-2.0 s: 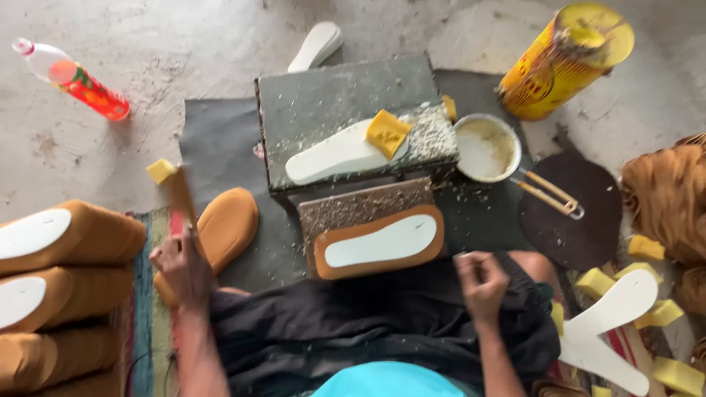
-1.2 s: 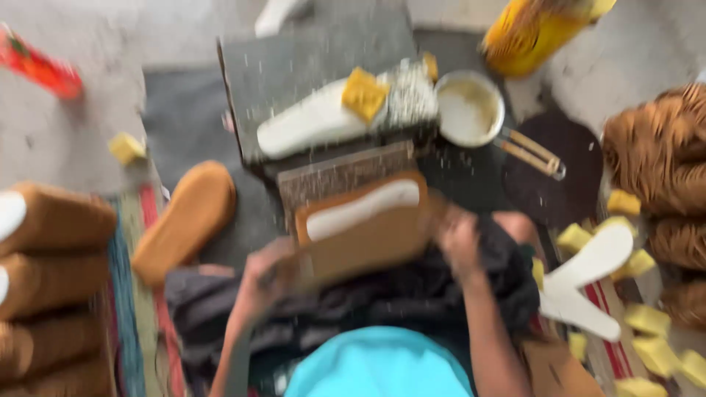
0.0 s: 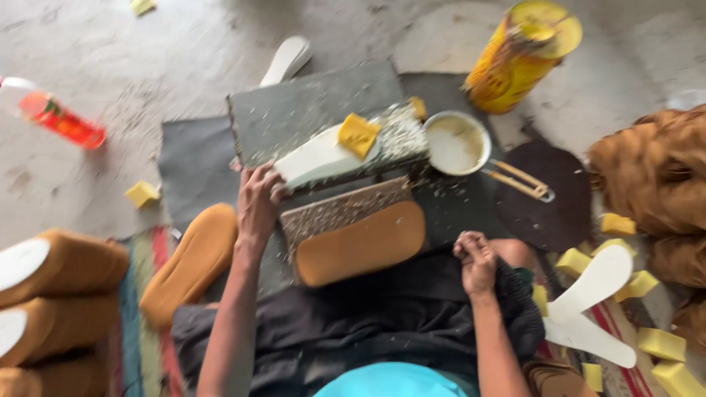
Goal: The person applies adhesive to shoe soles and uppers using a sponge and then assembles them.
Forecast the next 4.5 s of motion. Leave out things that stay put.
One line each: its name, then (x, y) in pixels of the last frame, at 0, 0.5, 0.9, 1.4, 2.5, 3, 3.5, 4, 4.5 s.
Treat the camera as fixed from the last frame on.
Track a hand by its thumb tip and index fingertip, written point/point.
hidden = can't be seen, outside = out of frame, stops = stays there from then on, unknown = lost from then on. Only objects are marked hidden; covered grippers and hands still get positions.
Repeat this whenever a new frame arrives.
glue-stained yellow sponge: (359, 135) (359, 135) (362, 131) (445, 143) (351, 126) (323, 149) (324, 197) (402, 192) (397, 192)
left hand: (282, 192)/(283, 181) (279, 193)/(280, 181) (279, 196)/(283, 185) (273, 191)/(280, 183) (280, 195)/(291, 182) (346, 113)/(350, 94) (292, 142)/(297, 133) (282, 196)/(281, 189) (286, 198)/(285, 186)
right hand: (468, 239)/(467, 236) (436, 222)/(441, 222) (366, 150)/(369, 133) (453, 150)/(449, 142) (366, 131)/(346, 127) (333, 163)/(335, 141) (333, 213)/(330, 187) (404, 199)/(415, 181) (399, 200)/(409, 183)

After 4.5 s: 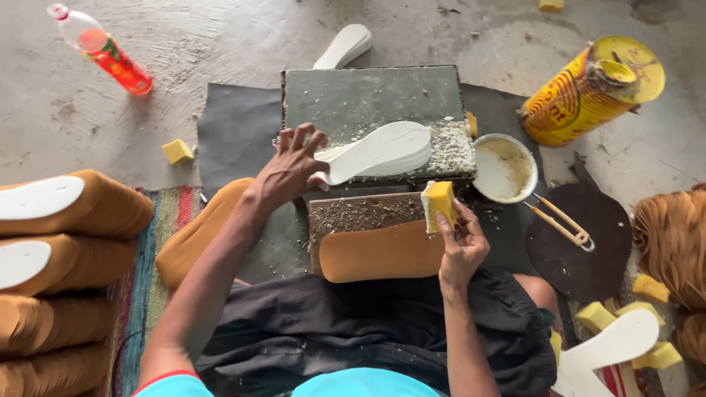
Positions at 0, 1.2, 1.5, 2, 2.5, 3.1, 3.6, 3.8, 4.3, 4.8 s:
glue-stained yellow sponge: (439, 206) (403, 136) stops
tan sole-shaped sheet: (203, 233) (203, 233) (203, 233) (203, 233) (203, 233) (203, 233) (203, 233) (203, 233) (203, 233) (257, 215)
white foam insole: (376, 152) (354, 275) (390, 245) (382, 244) (385, 246) (394, 241) stops
left hand: (326, 189)/(328, 177) (292, 279)/(292, 273) (330, 249)/(306, 220) (331, 248)/(312, 226) (333, 252)/(315, 232) (274, 217)/(275, 211) (227, 215)/(217, 213) (224, 210)/(213, 212) (215, 219)/(197, 208) (264, 232)/(264, 229)
right hand: (442, 217)/(455, 200) (421, 267)/(420, 257) (444, 229)/(465, 206) (434, 233)/(436, 230) (423, 279)/(399, 238) (455, 255)/(451, 241) (512, 274)/(504, 268) (505, 271)/(499, 267) (495, 269)/(491, 265) (422, 289)/(443, 265)

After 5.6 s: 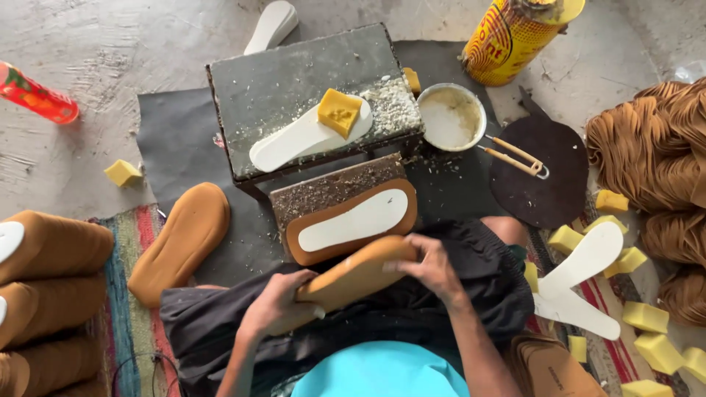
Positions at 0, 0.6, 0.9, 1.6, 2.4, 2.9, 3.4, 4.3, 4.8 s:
glue-stained yellow sponge: (339, 112) (339, 112) (339, 112) (339, 112) (339, 106) (460, 111) (444, 134) (379, 99) (378, 90)
tan sole-shaped sheet: (355, 276) (349, 214) stops
left hand: (320, 314)/(318, 281) (295, 231)/(288, 219) (294, 230)/(288, 220) (282, 236)/(275, 229) (282, 167)/(268, 153) (266, 172)/(265, 152) (261, 172)/(269, 151) (253, 170)/(264, 151) (266, 137)/(261, 144)
right hand: (388, 268)/(392, 251) (402, 191)/(408, 182) (401, 189)/(407, 184) (460, 202)/(464, 199) (334, 119)/(340, 93) (455, 125)/(469, 100) (456, 131)/(449, 126) (384, 106)/(372, 96) (385, 107)/(375, 89)

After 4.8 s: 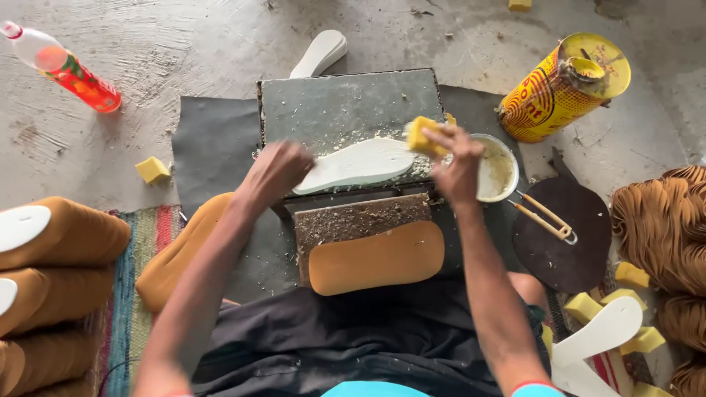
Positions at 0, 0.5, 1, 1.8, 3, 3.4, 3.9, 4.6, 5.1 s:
glue-stained yellow sponge: (426, 137) (311, 214) (392, 171) (400, 153) stops
tan sole-shaped sheet: (184, 249) (184, 249) (184, 249) (184, 249) (184, 249) (184, 249) (184, 249) (217, 248) (355, 309)
white foam insole: (355, 164) (355, 164) (360, 166) (345, 266) (376, 260) (377, 261) (379, 265) (425, 270) (425, 270)
left hand: (307, 163)/(301, 169) (372, 127)/(397, 114) (304, 196)/(306, 187) (255, 277)/(255, 266) (322, 267)/(304, 255) (325, 270)/(306, 257) (330, 276)/(329, 255) (200, 231)/(198, 228) (327, 300)/(345, 291)
right hand: (429, 154)/(423, 136) (323, 230)/(314, 211) (395, 187)/(383, 167) (404, 233)/(405, 217) (426, 263)/(400, 242) (418, 292)/(386, 254) (412, 299)/(386, 259) (499, 281)/(494, 277) (393, 315)/(427, 261)

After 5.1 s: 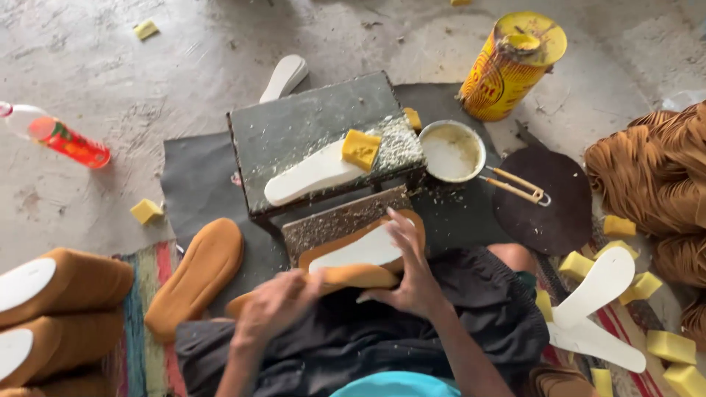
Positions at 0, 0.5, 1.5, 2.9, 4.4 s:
glue-stained yellow sponge: (361, 149) (361, 149) (361, 149) (332, 129) (335, 153)
tan sole-shaped sheet: (322, 282) (363, 240) (353, 234) stops
white foam insole: (317, 172) (317, 172) (317, 172) (317, 172) (309, 157)
left hand: (305, 285)/(320, 273) (297, 271)/(293, 253) (281, 194)/(272, 176) (267, 195)/(270, 174) (270, 189)/(269, 177)
right hand: (362, 283)/(384, 226) (413, 215)/(413, 205) (361, 152)/(373, 130) (334, 143)/(320, 129) (333, 165)/(322, 156)

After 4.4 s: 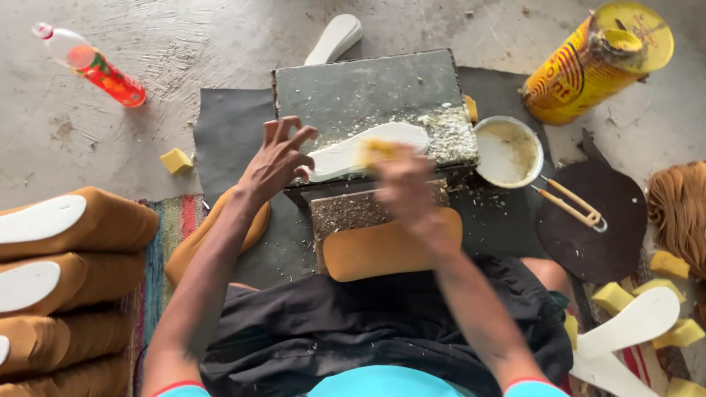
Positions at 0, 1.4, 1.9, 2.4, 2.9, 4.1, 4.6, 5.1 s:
glue-stained yellow sponge: (381, 153) (409, 132) stops
tan sole-shaped sheet: (202, 239) (202, 239) (202, 239) (202, 239) (202, 239) (228, 230) (226, 255) (367, 284)
white foam insole: (355, 154) (359, 294) (393, 242) (382, 247) (378, 251) (420, 259) stops
left hand: (310, 181)/(311, 169) (283, 286)/(282, 277) (328, 251)/(315, 231) (330, 253)/(318, 237) (332, 255)/(318, 240) (233, 206)/(219, 204) (254, 247)/(259, 229) (316, 316)/(318, 284)
right hand: (379, 167)/(369, 156) (411, 254)/(416, 235) (441, 224)/(452, 212) (438, 244)/(426, 234) (431, 273)/(394, 242) unknown

